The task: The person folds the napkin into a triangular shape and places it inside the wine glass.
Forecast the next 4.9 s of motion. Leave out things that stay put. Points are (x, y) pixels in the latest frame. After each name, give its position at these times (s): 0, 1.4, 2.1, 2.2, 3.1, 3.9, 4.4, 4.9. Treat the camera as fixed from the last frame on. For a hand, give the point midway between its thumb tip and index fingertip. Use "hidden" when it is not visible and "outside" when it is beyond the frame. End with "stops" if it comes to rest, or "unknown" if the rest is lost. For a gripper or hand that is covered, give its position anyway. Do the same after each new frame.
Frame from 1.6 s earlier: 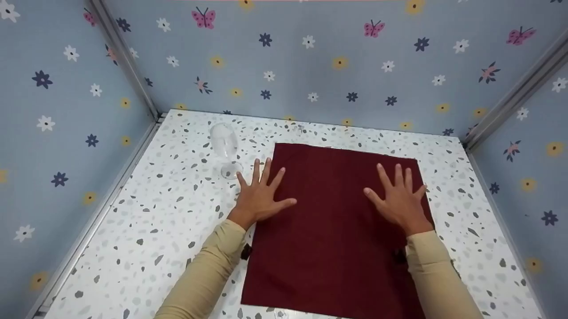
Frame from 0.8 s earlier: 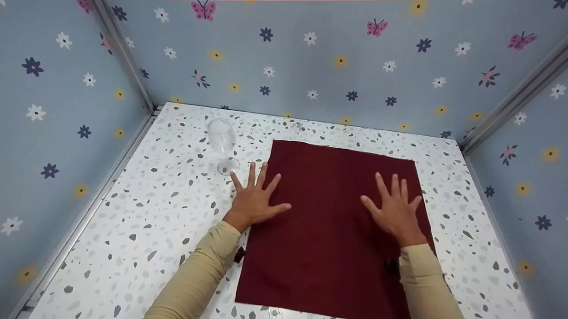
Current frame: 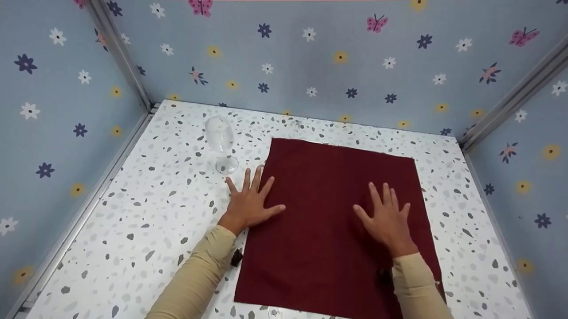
left hand: (272, 187) (270, 189) (268, 190) (267, 191) (266, 201) stops

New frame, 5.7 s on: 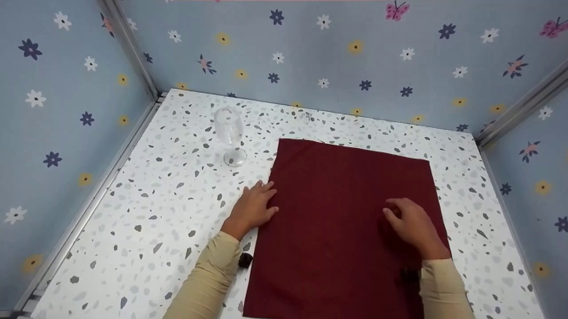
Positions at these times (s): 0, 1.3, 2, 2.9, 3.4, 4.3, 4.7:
right hand: (379, 202) (396, 188) (396, 180) (404, 176) (409, 174) (411, 173) (416, 169)

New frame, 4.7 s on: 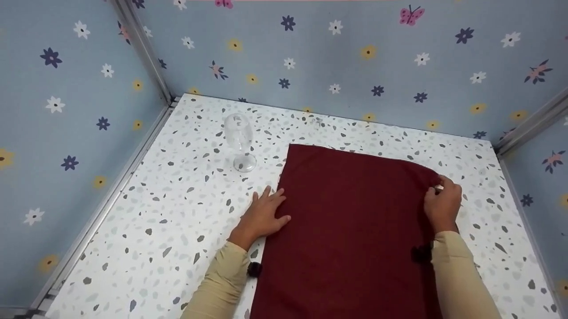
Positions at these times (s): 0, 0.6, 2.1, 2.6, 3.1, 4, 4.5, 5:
right hand: (431, 178) (425, 175) (408, 183) (410, 185) (405, 186) (390, 189) (374, 191) (361, 195)

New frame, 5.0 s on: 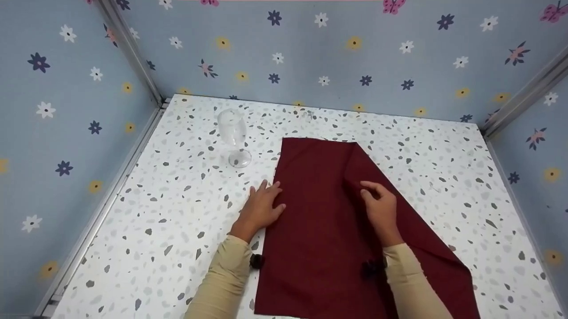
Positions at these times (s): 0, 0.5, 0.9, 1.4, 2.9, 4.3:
right hand: (355, 182) (346, 187) (339, 191) (330, 196) (310, 209) (291, 215)

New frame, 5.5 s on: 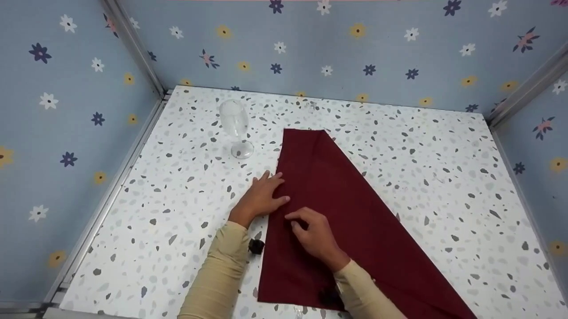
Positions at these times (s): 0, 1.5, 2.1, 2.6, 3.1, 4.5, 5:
dark red cloth napkin: (343, 229) (340, 232) (339, 234) (337, 235) (336, 236) (334, 239) (333, 239)
right hand: (283, 215) (270, 236) (266, 241) (264, 244) (262, 252) (256, 268) (253, 273)

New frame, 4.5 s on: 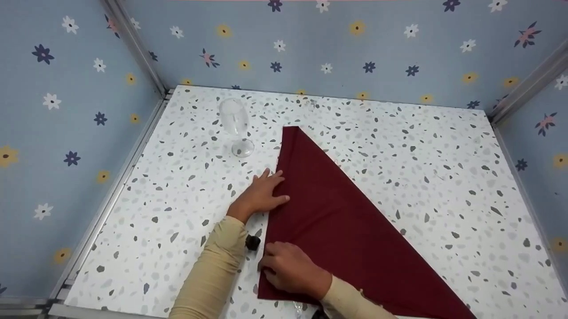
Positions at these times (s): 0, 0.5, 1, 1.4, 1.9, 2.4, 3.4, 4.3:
right hand: (256, 265) (254, 269) (252, 274) (252, 277) (251, 281) (252, 284) (253, 283) (260, 269)

